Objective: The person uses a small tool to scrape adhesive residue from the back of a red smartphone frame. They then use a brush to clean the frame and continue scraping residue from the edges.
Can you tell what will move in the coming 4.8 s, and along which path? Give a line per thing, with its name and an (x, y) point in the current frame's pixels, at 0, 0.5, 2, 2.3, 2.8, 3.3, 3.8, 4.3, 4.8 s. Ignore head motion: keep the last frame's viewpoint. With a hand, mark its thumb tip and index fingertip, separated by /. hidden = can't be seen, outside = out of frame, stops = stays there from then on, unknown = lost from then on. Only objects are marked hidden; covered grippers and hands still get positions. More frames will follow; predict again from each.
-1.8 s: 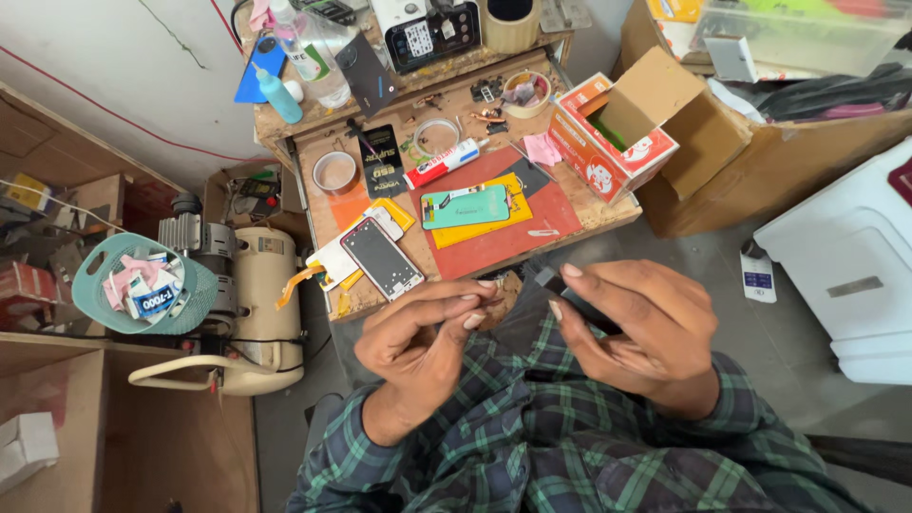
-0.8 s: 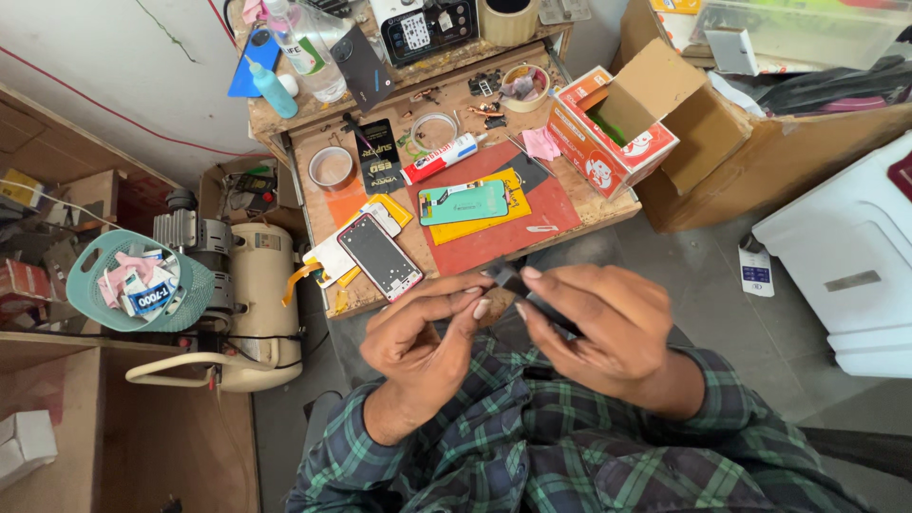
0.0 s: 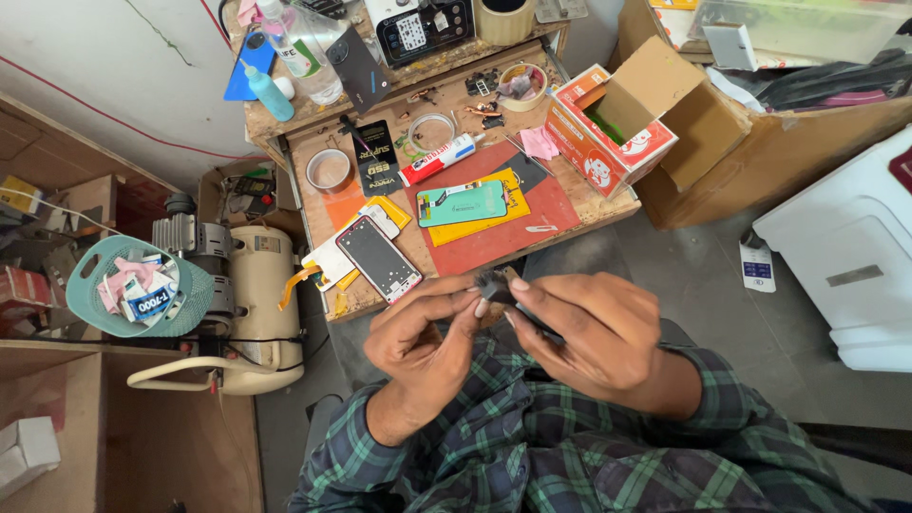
black cleaning brush: (522, 306) (514, 300) (488, 306) (502, 319) (584, 296) (627, 281) (594, 174) (562, 228) (512, 202)
left hand: (478, 300)/(470, 293) (464, 295)/(458, 288) (439, 294)/(440, 292) (441, 302)/(446, 305) (467, 315)/(472, 324) (496, 322)/(504, 331) (436, 339)/(436, 339) (496, 401)/(494, 400) (591, 394)/(595, 397)
right hand: (516, 305)/(527, 281) (503, 297)/(515, 272) (484, 307)/(490, 281) (496, 318)/(510, 296) (580, 310)/(610, 280) (615, 309)/(625, 292) (587, 179)/(574, 159) (564, 278)/(556, 255) (607, 415)/(604, 398)

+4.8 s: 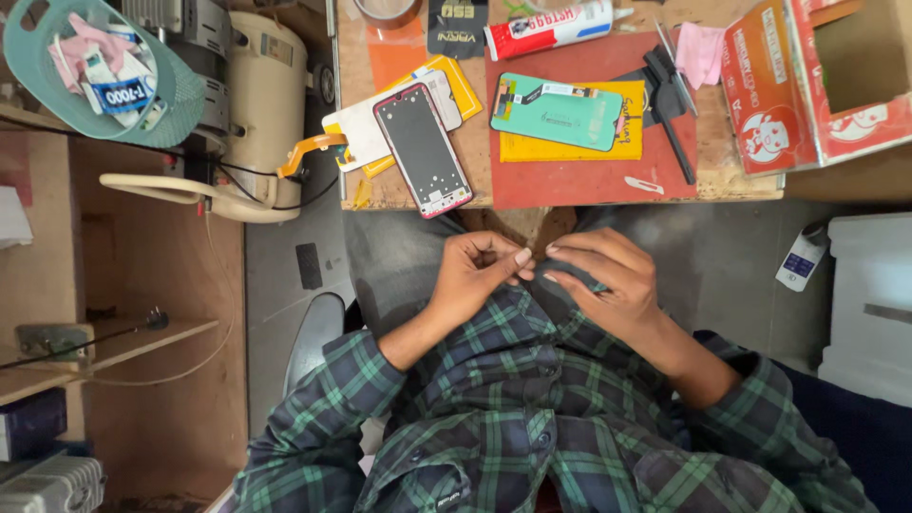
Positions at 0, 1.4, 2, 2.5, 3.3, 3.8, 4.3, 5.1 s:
red smartphone frame: (423, 150) outside outside (308, 62) (452, 152) (501, 151) (463, 169) (445, 172)
tiny thin black strip: hidden outside (480, 18) stops
left hand: (540, 237)/(543, 244) (289, 10)/outside outside (309, 45)/outside (386, 58)/(400, 62) (427, 91)/(419, 42) (417, 152)/(422, 54) (386, 184)/(419, 56)
right hand: (547, 271)/(553, 250) (441, 34)/(444, 24) (447, 0)/outside (406, 99)/(398, 52) (481, 187)/(471, 161) (528, 174)/(531, 134) (502, 204)/(498, 166) (494, 198)/(484, 178)

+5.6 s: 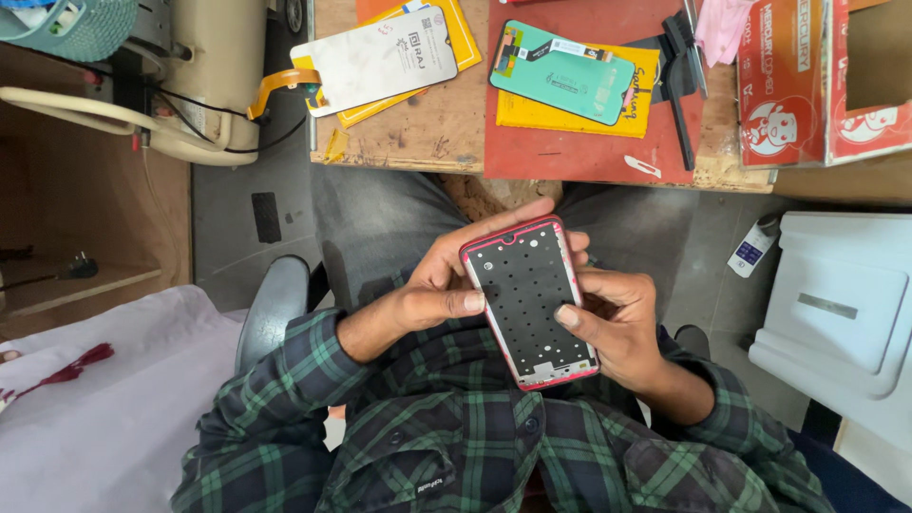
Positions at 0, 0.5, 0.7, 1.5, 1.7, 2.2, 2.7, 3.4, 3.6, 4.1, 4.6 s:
red smartphone frame: (530, 304) (545, 320) (567, 318) (597, 339) (600, 328) (635, 310) (648, 277) (688, 280) (693, 271) (694, 281) (699, 280)
small metal scalpel blade: (643, 167) (643, 167) (643, 167) (687, 160) (687, 148) (731, 157) (745, 267) (765, 277) (777, 285) stops
left hand: (485, 305)/(545, 207) (502, 323)/(568, 224) (525, 321)/(586, 223) (566, 362)/(613, 264) (571, 360)/(631, 260) (615, 352)/(646, 243) (665, 336)/(677, 230) (705, 341)/(719, 240) (716, 336)/(730, 241) (713, 343)/(728, 243) (721, 347)/(737, 250)
right hand: (563, 312)/(549, 288) (577, 332)/(563, 310) (593, 328)/(578, 303) (672, 162)/(687, 149) (674, 153)/(689, 147) (712, 157)/(716, 147) (659, 273)/(661, 260) (673, 278)/(678, 265) (680, 285)/(691, 274) (686, 278)/(693, 265) (692, 286)/(704, 273)

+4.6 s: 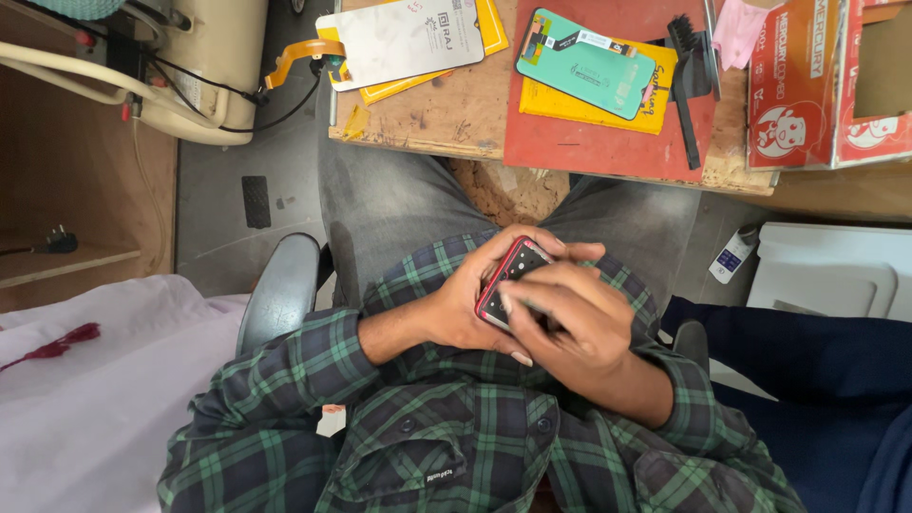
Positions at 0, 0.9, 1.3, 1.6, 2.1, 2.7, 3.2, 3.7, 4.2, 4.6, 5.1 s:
red smartphone frame: (513, 289) (502, 304) (491, 305) (482, 310) (471, 312) (458, 324) (448, 324) (445, 325) (442, 308) (447, 286) (444, 288)
small metal scalpel blade: (523, 295) (517, 309) (498, 306) (486, 311) (473, 309) (459, 324) (438, 327) (438, 327) (426, 295) (420, 282) (422, 261)
left hand: (526, 368)/(556, 257) (514, 376)/(537, 267) (500, 377)/(524, 264) (490, 380)/(516, 263) (480, 382)/(505, 264) (465, 394)/(497, 271) (457, 394)/(484, 277) (452, 395)/(482, 277) (449, 376)/(484, 252) (453, 359)/(487, 239) (453, 355)/(490, 234)
right hand: (512, 296)/(516, 281) (498, 295)/(504, 286) (484, 296)/(490, 287) (475, 299)/(481, 291) (468, 299)/(473, 290) (456, 310)/(463, 302) (443, 311)/(446, 302) (441, 309)/(445, 300) (433, 289)/(434, 283) (434, 276)/(436, 270) (437, 266)/(439, 257)

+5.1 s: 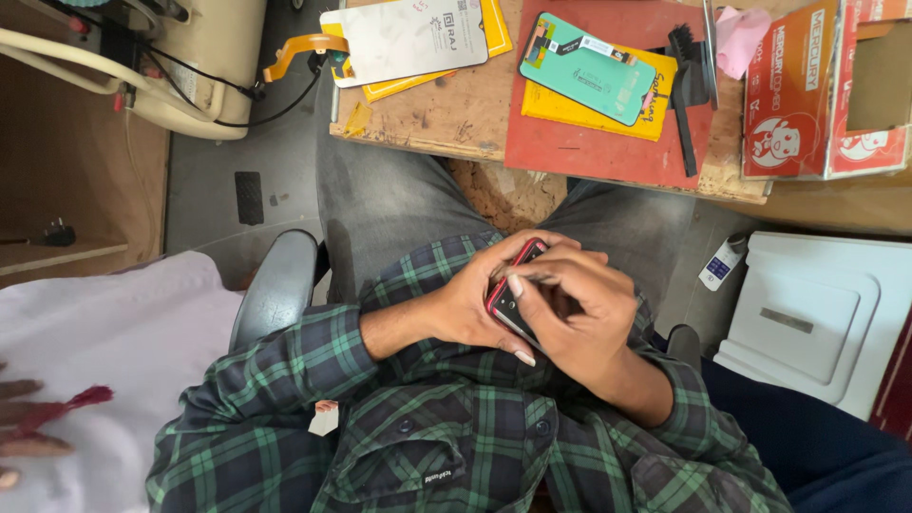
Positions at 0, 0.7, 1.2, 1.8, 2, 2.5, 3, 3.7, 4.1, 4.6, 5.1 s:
red smartphone frame: (520, 299) (540, 318) (523, 330) (515, 335) (516, 333) (512, 333) (500, 319) (515, 320) (517, 322) (516, 325) (510, 323)
small metal scalpel blade: (537, 276) (580, 278) (531, 289) (510, 296) (519, 299) (507, 309) (487, 312) (511, 311) (514, 307) (509, 322) (554, 324)
left hand: (532, 363)/(565, 248) (516, 362)/(556, 249) (499, 374)/(538, 260) (494, 379)/(532, 262) (496, 378)/(533, 261) (496, 376)/(539, 257) (493, 379)/(526, 273) (511, 379)/(543, 276) (514, 381)/(547, 279) (513, 384)/(548, 279) (510, 391)/(553, 280)
right hand: (517, 278)/(521, 270) (571, 275)/(560, 269) (524, 289)/(526, 277) (512, 293)/(509, 288) (525, 285)/(514, 285) (509, 295)/(506, 293) (487, 317)/(497, 312) (508, 313)/(525, 315) (515, 309)/(530, 310) (508, 321)/(523, 321) (505, 313)/(515, 306)

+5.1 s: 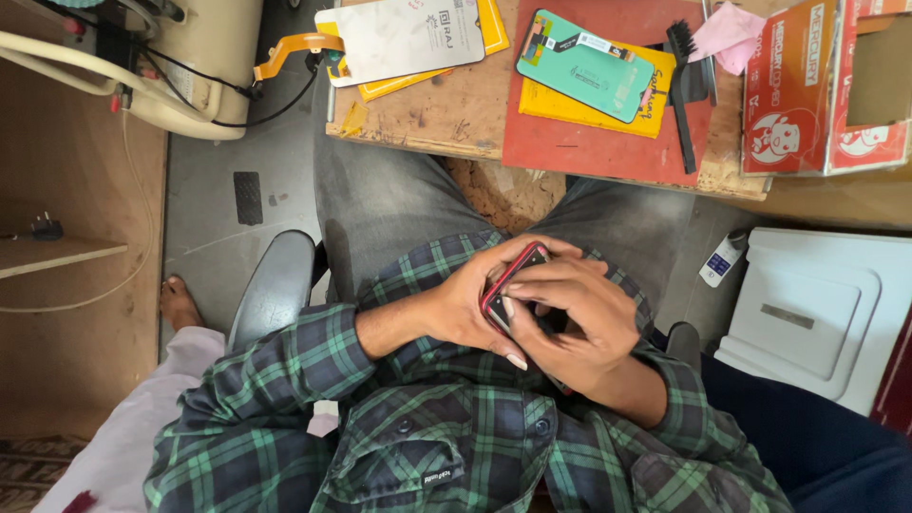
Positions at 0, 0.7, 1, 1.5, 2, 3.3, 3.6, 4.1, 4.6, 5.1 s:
red smartphone frame: (520, 299) (527, 315) (542, 334) (546, 432) (544, 436) (492, 370) (489, 375) (492, 379) (476, 399) (492, 376)
small metal scalpel blade: (568, 295) (640, 297) (674, 298) hidden hidden (511, 376) (504, 386) (512, 397) (567, 329) (523, 319)
left hand: (521, 368)/(564, 254) (523, 366)/(564, 256) (501, 377)/(567, 261) (473, 493)/(572, 384) (473, 484)/(566, 378) (504, 447)/(515, 331) (503, 450)/(509, 338) (505, 452)/(517, 341) (464, 372)/(506, 335) (476, 314)/(483, 299)
right hand: (516, 287)/(527, 278) (520, 288)/(532, 279) (647, 295)/(652, 289) (808, 293)/(779, 325) (763, 292)/(769, 289) (494, 373)/(509, 366) (489, 382)/(501, 374) (498, 394)/(505, 383) (557, 328)/(567, 321) (507, 317)/(519, 308)

